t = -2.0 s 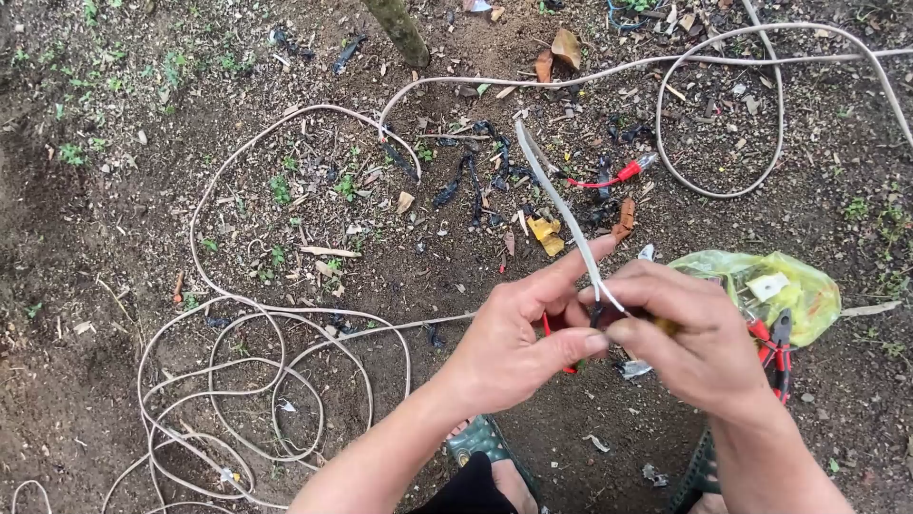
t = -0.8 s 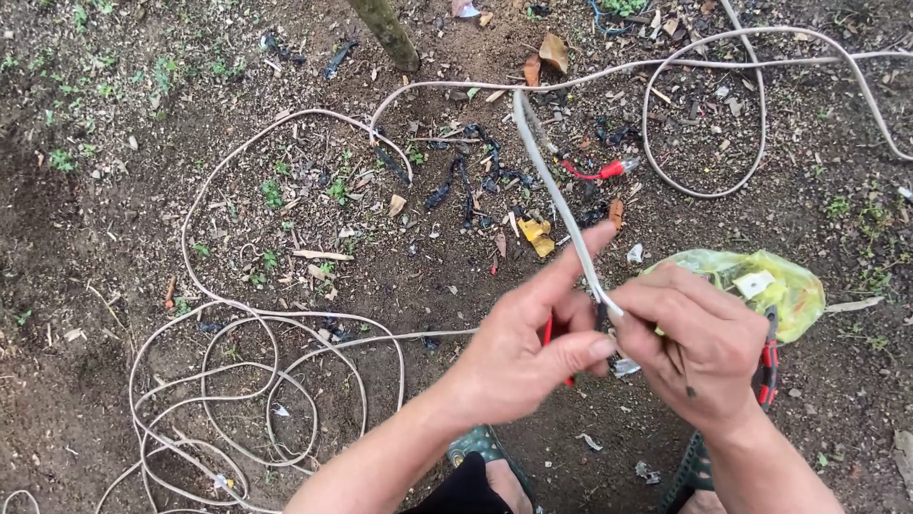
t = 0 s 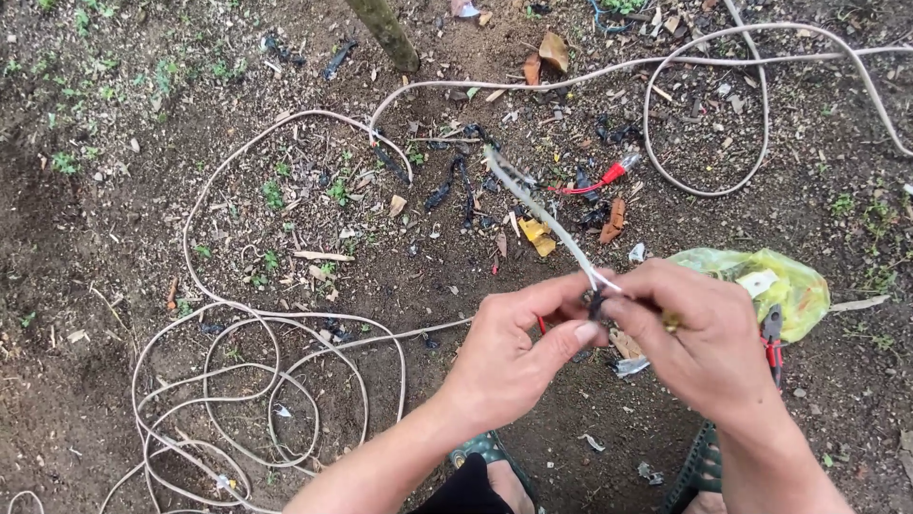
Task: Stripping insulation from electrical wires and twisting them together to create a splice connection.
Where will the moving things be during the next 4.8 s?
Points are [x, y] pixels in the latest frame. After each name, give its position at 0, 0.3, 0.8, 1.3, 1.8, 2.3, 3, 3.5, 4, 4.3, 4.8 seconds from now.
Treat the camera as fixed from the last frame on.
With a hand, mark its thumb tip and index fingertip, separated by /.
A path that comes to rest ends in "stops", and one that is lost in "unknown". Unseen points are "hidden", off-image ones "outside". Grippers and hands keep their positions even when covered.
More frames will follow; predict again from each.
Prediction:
grey electrical cable with taped splice and red plug: [588, 271] [536, 251] [555, 262] [558, 261] [565, 258] [581, 240] [533, 242] [572, 273] [568, 269] [569, 262] [551, 264]
screwdriver with yellow and red handle: [668, 320] [639, 316] [596, 311] [588, 309] [598, 294] [628, 363] [612, 280] [635, 299] [643, 316] stops
left hand: [598, 329]/[613, 277] [551, 288]/[556, 287] [561, 299]/[572, 286] [557, 297]/[560, 292] [576, 288]/[577, 304] [588, 294]/[600, 232] [553, 281]/[557, 220] [575, 320]/[599, 258] [559, 307]/[593, 275] [567, 294]/[575, 255] [553, 281]/[563, 280]
right hand: [607, 304]/[607, 298] [663, 324]/[630, 289] [606, 330]/[583, 269] [595, 325]/[580, 283] [596, 308]/[584, 268] [611, 273]/[590, 242] [596, 295]/[577, 259] [580, 296]/[580, 314] [616, 281]/[617, 277] [563, 310]/[576, 265] [573, 298]/[554, 306]

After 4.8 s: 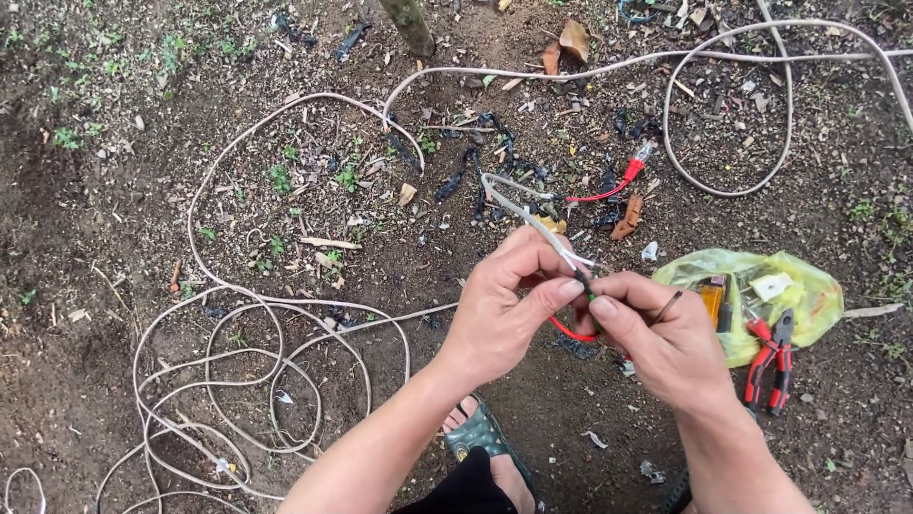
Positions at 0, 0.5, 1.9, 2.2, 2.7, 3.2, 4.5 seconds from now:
grey electrical cable with taped splice and red plug: [571, 263] [549, 264] [590, 282] [611, 307] [607, 274] [610, 269] [684, 282]
screwdriver with yellow and red handle: [658, 317] [616, 330] [665, 370] [691, 334] [706, 330] [699, 333] [723, 326]
left hand: [574, 280]/[584, 280] [559, 283]/[557, 296] [598, 291]/[585, 311] [614, 317]/[599, 326] [636, 338]/[612, 294] [635, 323]/[628, 316] [680, 344]/[676, 343]
right hand: [592, 298]/[572, 305] [588, 288]/[577, 296] [622, 292]/[611, 290] [652, 299]/[647, 305] [649, 291]/[648, 297] [644, 293]/[643, 294] [736, 268]/[729, 278]

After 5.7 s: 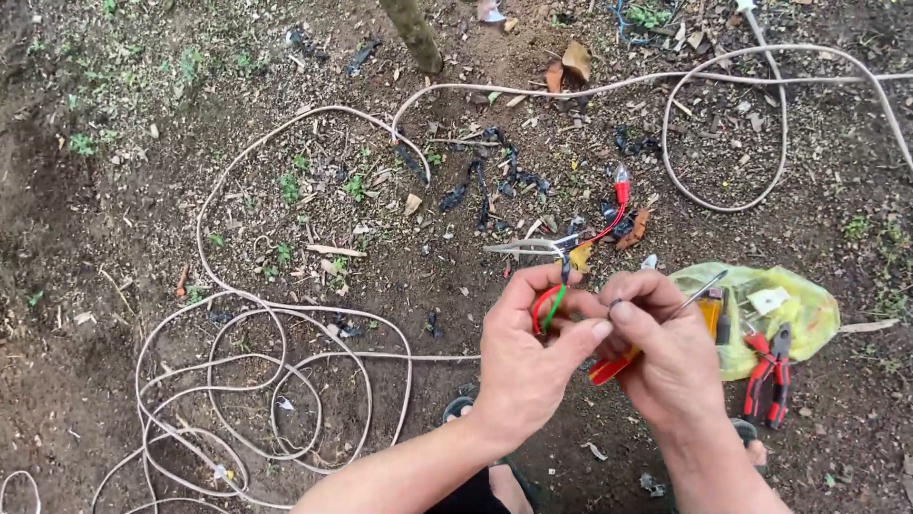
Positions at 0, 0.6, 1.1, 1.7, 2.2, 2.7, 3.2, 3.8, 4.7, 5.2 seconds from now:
grey electrical cable with taped splice and red plug: [561, 254] [558, 251] [577, 260] [595, 284] [592, 279] [583, 271] [587, 271] [589, 276] [572, 286] [581, 294]
screwdriver with yellow and red handle: [649, 333] [663, 322] [700, 314] [679, 334] [665, 325] [641, 317] [663, 324] [659, 323] [640, 318] [617, 338]
left hand: [607, 324]/[577, 280] [587, 312]/[570, 280] [571, 299]/[579, 297] [593, 322]/[593, 316] [585, 315]/[590, 314] [578, 310]/[594, 276] [572, 310]/[589, 276] [593, 302]/[613, 272] [575, 299]/[565, 300] [570, 316]/[564, 319]
right hand: [613, 311]/[621, 303] [604, 308]/[596, 297] [640, 297]/[627, 278] [608, 315]/[609, 301] [606, 306]/[602, 292] [598, 289]/[595, 297] [605, 300]/[599, 307] [604, 316]/[607, 353] [584, 312]/[583, 329] [661, 257]/[564, 289]

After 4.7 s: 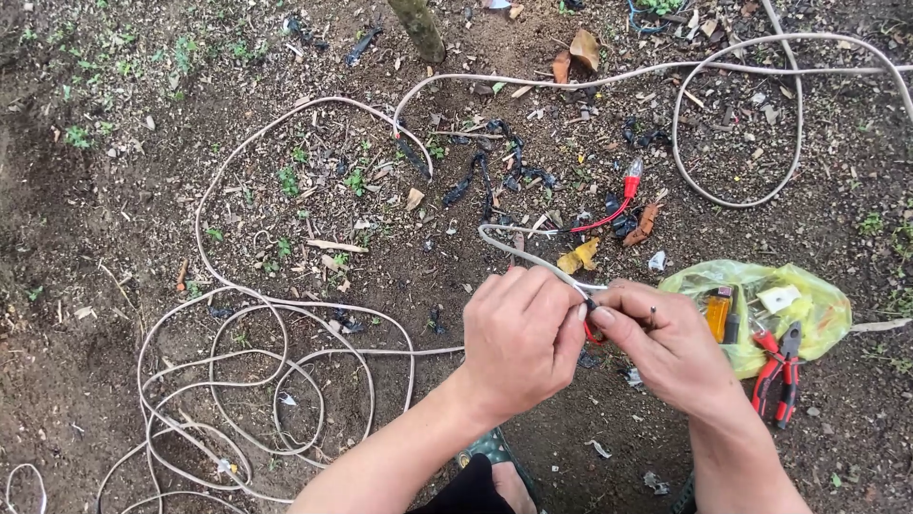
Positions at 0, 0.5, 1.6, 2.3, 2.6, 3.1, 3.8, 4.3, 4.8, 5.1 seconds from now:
grey electrical cable with taped splice and red plug: [579, 288] [588, 295] [644, 283] [619, 288] [612, 290] [650, 280] [636, 287] [621, 294] [626, 290] [620, 285]
screwdriver with yellow and red handle: [649, 321] [625, 341] [671, 318] [654, 324] [648, 319] [681, 316] [668, 331] [659, 329] stops
left hand: [583, 304]/[572, 305] [577, 319]/[570, 321] [598, 319]/[599, 289] [604, 319]/[573, 338] [593, 323]/[573, 349] [628, 366]/[585, 384] [564, 302]/[573, 323] [561, 304]/[577, 305] [582, 327]/[572, 335] [609, 349]/[602, 324]
right hand: [591, 315]/[590, 331] [671, 259]/[570, 290] [623, 290]/[616, 288] [595, 307]/[595, 310] [589, 305]/[595, 313] [643, 269]/[642, 269] [626, 282]/[615, 299] [599, 301]/[593, 303] [608, 297]/[603, 293] [606, 297]/[597, 281]

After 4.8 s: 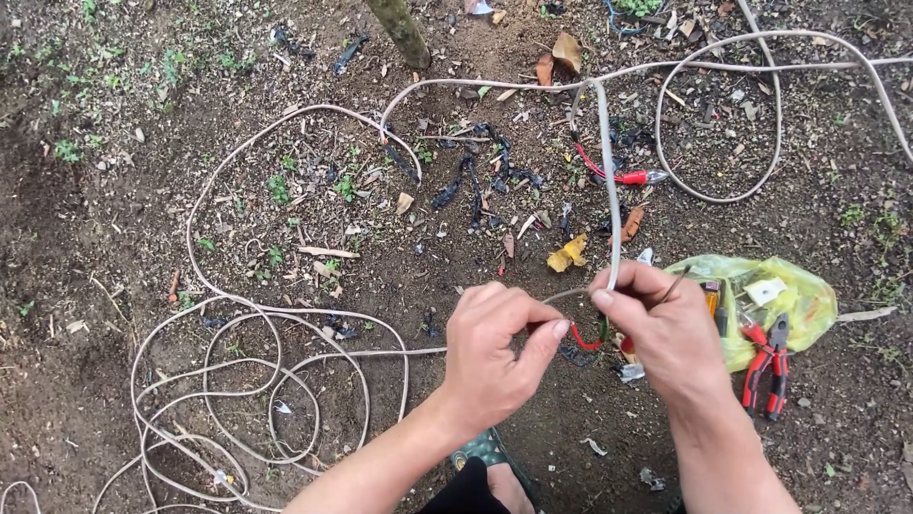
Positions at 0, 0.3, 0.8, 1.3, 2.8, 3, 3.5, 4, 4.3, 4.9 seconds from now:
grey electrical cable with taped splice and red plug: [611, 286] [605, 281] [591, 286] [593, 283] [555, 284] [562, 287] [580, 304] [577, 309] [546, 290] [551, 293]
screwdriver with yellow and red handle: [649, 317] [644, 321] [659, 319] [645, 342] hidden [630, 319] [651, 331] [629, 343] [628, 323] [618, 334]
left hand: [566, 322]/[558, 331] [595, 344]/[589, 320] [583, 324]/[567, 334] [575, 315]/[565, 325] [574, 329]/[569, 350] [579, 333]/[570, 344] [593, 345]/[581, 353] [586, 349]/[566, 372] [557, 325]/[568, 334] [557, 329]/[550, 327]
right hand: [595, 294]/[590, 290] [592, 294]/[583, 278] [585, 313]/[591, 308] [587, 310]/[594, 308] [618, 303]/[587, 293] [576, 316]/[571, 312] [597, 311]/[602, 349] [600, 307]/[607, 330] [585, 315]/[567, 300] [571, 314]/[567, 323]

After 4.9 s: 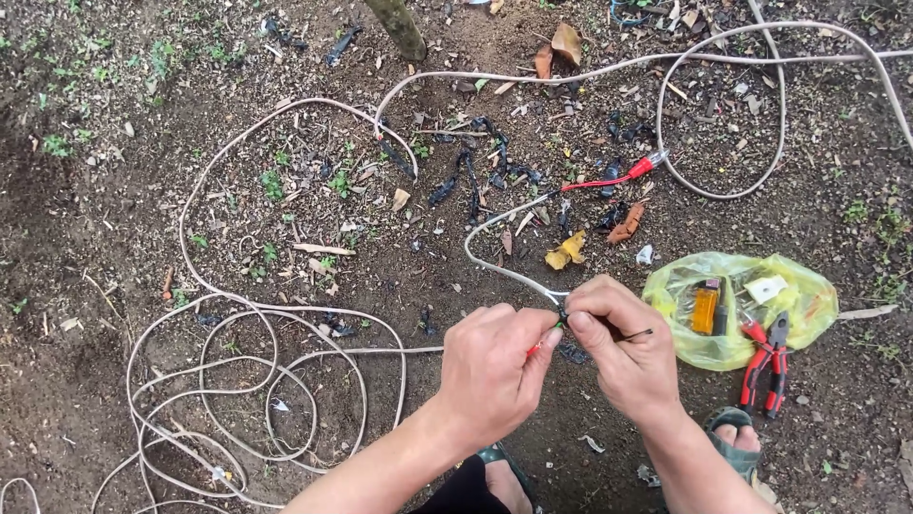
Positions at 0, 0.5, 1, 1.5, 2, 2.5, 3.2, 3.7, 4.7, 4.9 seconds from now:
grey electrical cable with taped splice and red plug: [549, 296] [544, 297] [510, 287] [506, 285] [508, 294] [480, 297] [479, 324] [489, 330] [491, 381] [515, 350]
screwdriver with yellow and red handle: [618, 340] [611, 344] [708, 268] [679, 312] stops
pliers with red and black handles: [767, 360] [767, 360] [767, 360] [768, 358] [766, 360] [798, 330] [526, 330] [531, 346] [771, 377] [718, 370]
left hand: [555, 332]/[549, 330] [550, 327]/[551, 351] [523, 315]/[521, 339] [513, 312]/[515, 329] [515, 321]/[534, 298] [489, 323]/[508, 301] [484, 354]/[504, 331] [489, 363]/[506, 336] [481, 418]/[511, 391] [520, 384]/[539, 343]
right hand: [570, 317]/[566, 325] [559, 313]/[559, 305] [683, 268]/[680, 267] [746, 356]/[760, 371] [745, 372]/[768, 384] [806, 355]/[808, 349] [607, 372]/[602, 345] [618, 382]/[614, 363] [794, 426]/[782, 403] [752, 429]/[746, 398]

